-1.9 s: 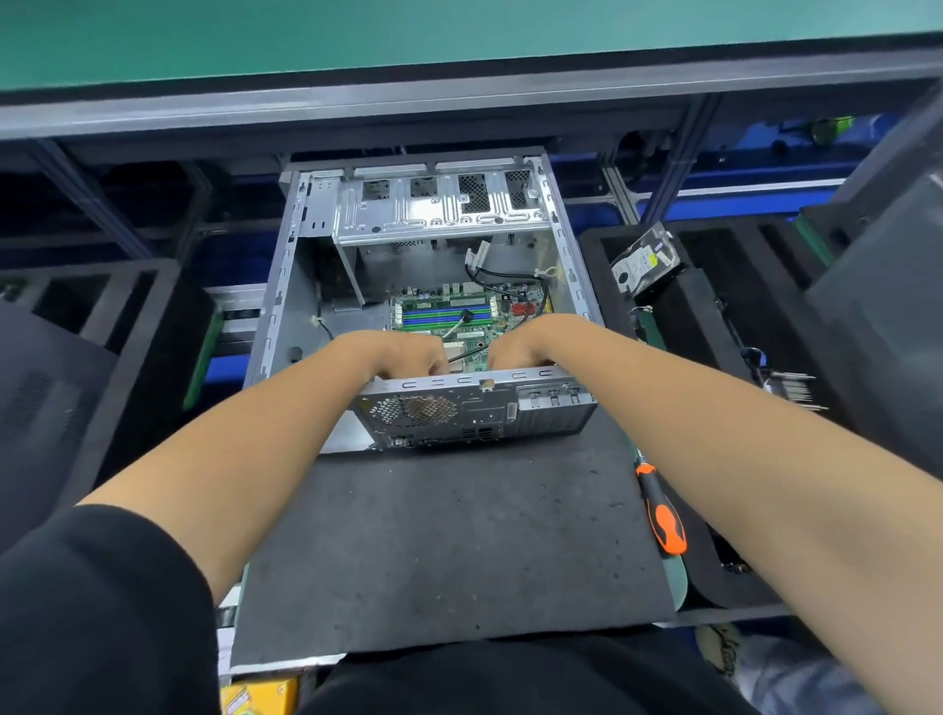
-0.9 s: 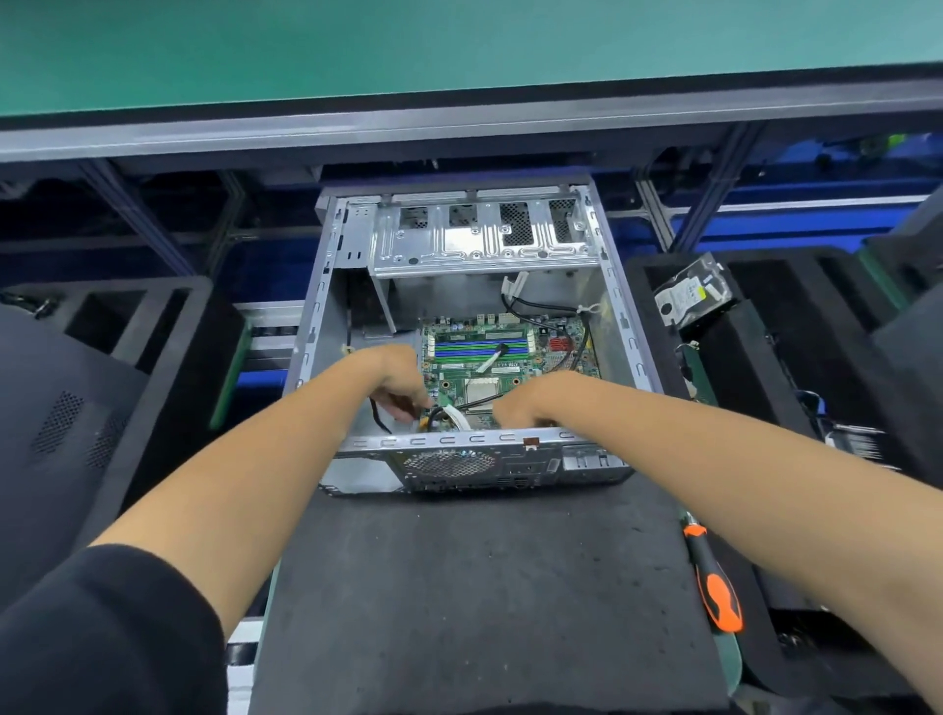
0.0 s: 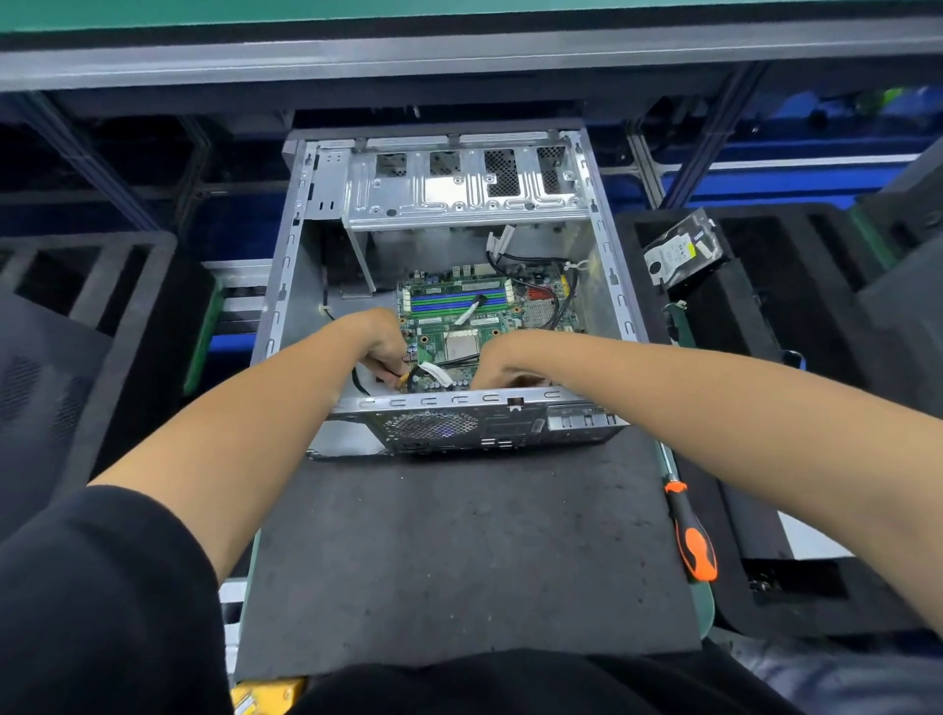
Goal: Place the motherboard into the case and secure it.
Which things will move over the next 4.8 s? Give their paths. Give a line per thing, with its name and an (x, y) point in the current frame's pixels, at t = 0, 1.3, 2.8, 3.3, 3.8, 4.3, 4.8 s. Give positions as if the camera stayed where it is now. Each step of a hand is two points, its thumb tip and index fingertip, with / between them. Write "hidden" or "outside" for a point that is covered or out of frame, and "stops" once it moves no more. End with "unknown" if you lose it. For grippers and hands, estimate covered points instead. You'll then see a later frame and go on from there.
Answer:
green motherboard: (476, 336) (482, 343) (482, 351) (486, 353) (493, 343) stops
left hand: (403, 364)/(395, 369) (399, 371)/(399, 370) (400, 306)/(418, 273) (406, 300)/(421, 282) (490, 275)/(490, 275) (473, 266)/(476, 276) (426, 256)/(416, 252)
right hand: (470, 386)/(487, 369) (496, 405)/(511, 388) (513, 397)/(517, 406) (501, 418)/(514, 411) (499, 420)/(521, 407) (494, 415)/(511, 393) (494, 414)/(510, 393)

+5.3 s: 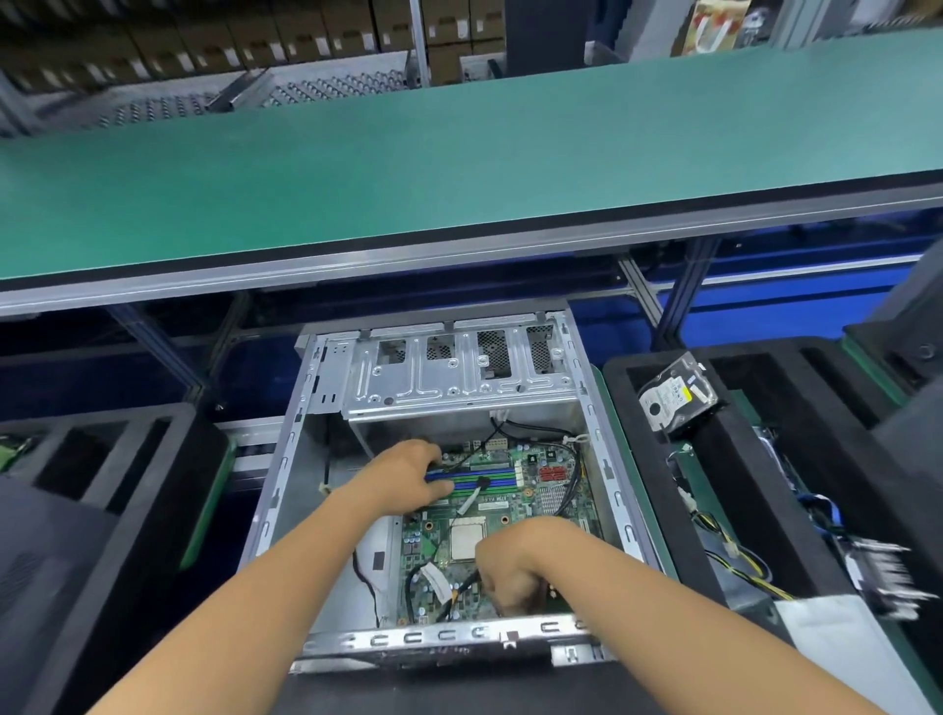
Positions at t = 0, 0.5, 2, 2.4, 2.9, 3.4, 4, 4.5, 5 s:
green motherboard: (486, 522) (485, 523) (503, 539) stops
black cable with orange connector: (564, 506) (564, 506) (564, 506) (564, 506) (481, 534) (533, 549) stops
left hand: (453, 482)/(438, 456) (418, 442)/(404, 465) (548, 444)/(559, 428) (538, 419)/(539, 438) (535, 449)/(523, 467) (573, 452)/(572, 433) (572, 446)/(559, 433) (564, 449)/(551, 423) (462, 547)/(454, 517)
right hand: (516, 600)/(512, 590) (522, 597)/(520, 593) (510, 372)/(522, 385) (513, 371)/(522, 383) (513, 370)/(523, 381) (514, 370)/(525, 379) (516, 372)/(528, 380) (515, 378)/(522, 383) (485, 534)/(489, 535)

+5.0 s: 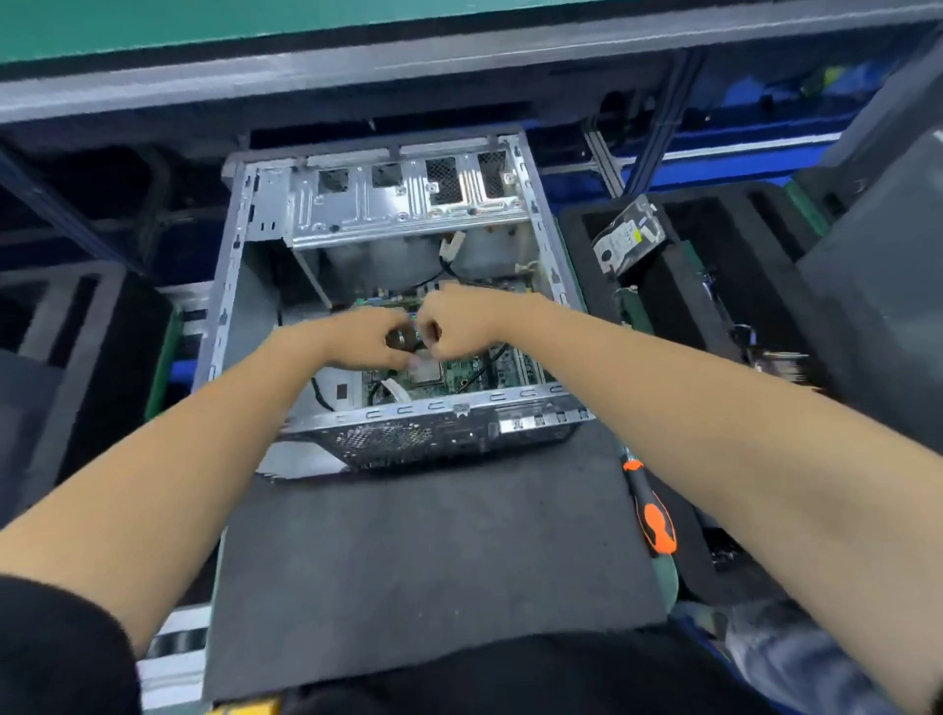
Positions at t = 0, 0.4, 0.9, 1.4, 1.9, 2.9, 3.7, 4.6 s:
green motherboard: (449, 366) (436, 336) (440, 329) (443, 344) (439, 349) (435, 340) (439, 348) (429, 337)
left hand: (418, 362)/(410, 341) (416, 399)/(388, 412) (433, 378)/(446, 394) (464, 435)/(461, 439) (488, 463)/(462, 483) (478, 448)/(461, 473) (476, 462)/(453, 479) (458, 479)/(440, 496)
right hand: (439, 346)/(443, 349) (446, 404)/(444, 402) (463, 415)/(463, 409) (466, 397)/(462, 395) (468, 409)/(478, 403) (458, 406)/(468, 408) (465, 410)/(476, 398) (428, 375)/(423, 390)

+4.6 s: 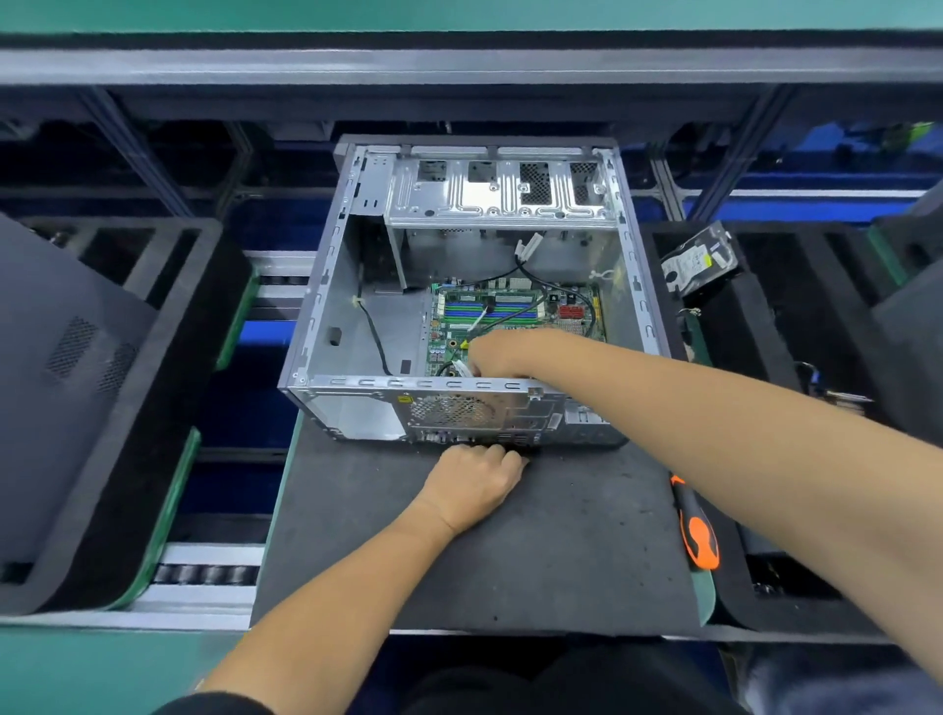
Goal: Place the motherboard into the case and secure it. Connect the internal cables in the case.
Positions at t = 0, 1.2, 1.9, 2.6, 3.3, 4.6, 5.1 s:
green motherboard: (501, 324) (497, 327) (500, 322) (500, 322) (500, 322) (512, 348) (511, 349)
black cable with white label: (461, 369) (461, 369) (440, 369) hidden hidden (464, 372) (464, 372)
left hand: (508, 464)/(492, 475) (494, 451)/(476, 462) (484, 465)/(483, 465) (496, 459)/(484, 463) (456, 464)/(455, 467) (435, 279)/(441, 270) (468, 285)/(460, 287)
right hand: (496, 359)/(492, 371) (488, 388)/(490, 389) (434, 379)/(428, 379) (456, 367)/(452, 387) (443, 391)/(436, 403) (547, 287)/(539, 285) (531, 283)/(528, 285)

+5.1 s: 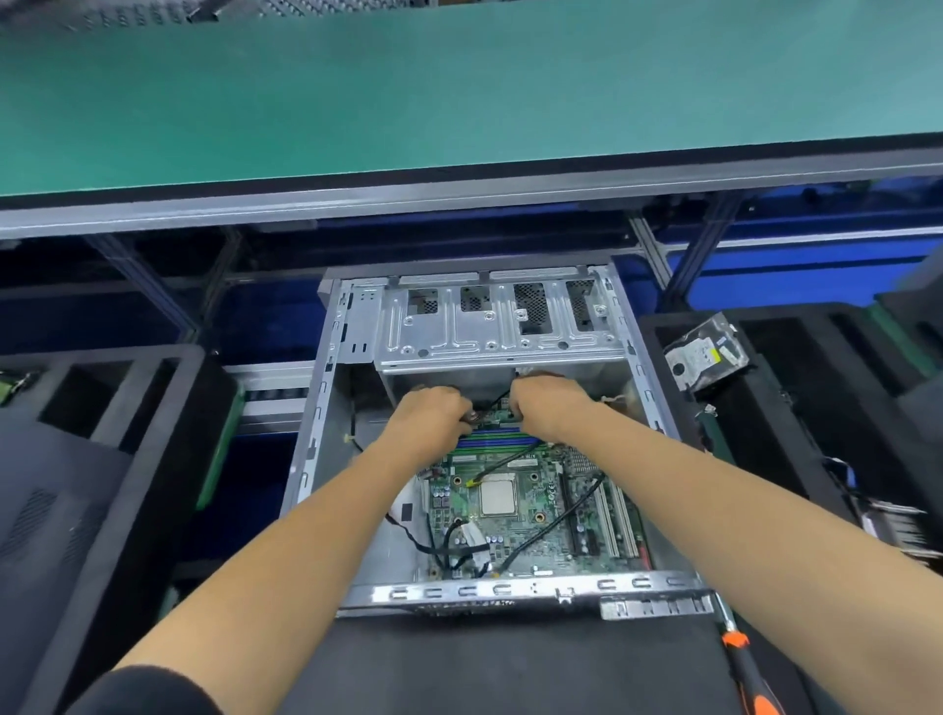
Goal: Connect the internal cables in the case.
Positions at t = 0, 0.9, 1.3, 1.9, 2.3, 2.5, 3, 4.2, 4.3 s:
black cable with orange connector: (569, 512) (569, 512) (569, 512) (522, 478) (513, 473) (503, 452) (482, 421) (516, 423) (520, 418)
left hand: (470, 417)/(460, 417) (428, 411)/(426, 404) (433, 407)/(427, 396) (530, 470)/(531, 450) (525, 486)/(523, 507) (524, 451)/(515, 468) (470, 381)/(480, 389) (572, 461)/(578, 474) (582, 451)/(584, 469)
right hand: (537, 410)/(534, 418) (541, 398)/(542, 404) (546, 397)/(543, 392) (510, 394)/(505, 402) (514, 375)/(520, 394) (548, 371)/(550, 391) (496, 439)/(513, 456) (586, 277)/(595, 306) (608, 265)/(609, 293)

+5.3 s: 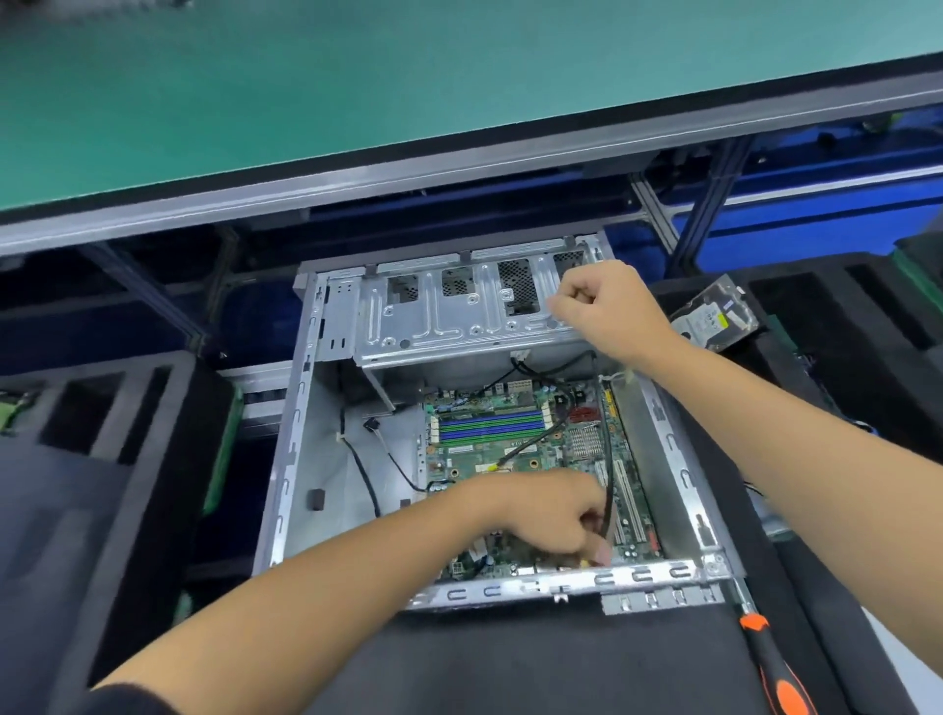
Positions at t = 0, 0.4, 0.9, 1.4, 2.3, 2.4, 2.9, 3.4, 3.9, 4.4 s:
black cable with orange connector: (607, 457) (586, 432) (591, 386) (555, 394) (584, 473) stops
black cable with yellow connector: (533, 439) (533, 439) (533, 439) (533, 439) (533, 439) (533, 439) (533, 439) (549, 430) (569, 394) (596, 381)
left hand: (607, 549)/(584, 548) (578, 507)/(563, 508) (597, 409)/(604, 410) (600, 450)/(613, 454) (466, 382)/(458, 396) (482, 367)/(474, 400) (475, 398)/(490, 395) (537, 442)/(517, 432) (578, 410)/(578, 401) (604, 411)/(603, 402)
right hand: (555, 295)/(576, 317) (555, 299)/(572, 320) (563, 279)/(583, 299) (564, 280)/(580, 298) (559, 285)/(569, 302) stops

